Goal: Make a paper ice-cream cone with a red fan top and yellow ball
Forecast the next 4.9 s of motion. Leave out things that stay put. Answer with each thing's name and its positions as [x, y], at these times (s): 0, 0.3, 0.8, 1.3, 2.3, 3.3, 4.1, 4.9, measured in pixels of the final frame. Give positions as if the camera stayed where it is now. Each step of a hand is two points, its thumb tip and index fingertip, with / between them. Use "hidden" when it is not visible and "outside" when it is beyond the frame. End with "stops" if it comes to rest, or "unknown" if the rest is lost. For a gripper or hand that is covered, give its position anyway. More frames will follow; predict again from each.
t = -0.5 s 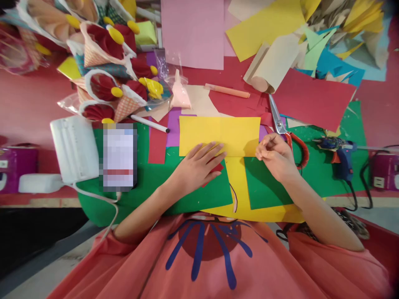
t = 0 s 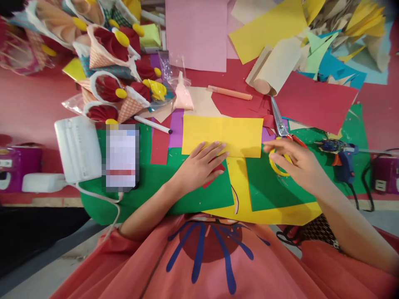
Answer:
creased yellow paper square: [222, 137] [222, 136] [216, 139] [224, 150] [222, 153] [220, 150] [218, 152] [222, 155]
scissors with yellow and red handles: [283, 135] [283, 135] [283, 135] [283, 135] [283, 135] [285, 131] [280, 103] [280, 103]
left hand: [221, 170]/[228, 154] [222, 169]/[227, 153] [219, 164]/[225, 149] [212, 150]/[225, 127] unknown
right hand: [267, 152]/[261, 145] [252, 130]/[249, 116] [252, 140]/[247, 137] [258, 157]/[267, 167] [268, 140]/[280, 157] [286, 166]/[283, 158] [259, 147]/[250, 136] [268, 163]/[269, 149]

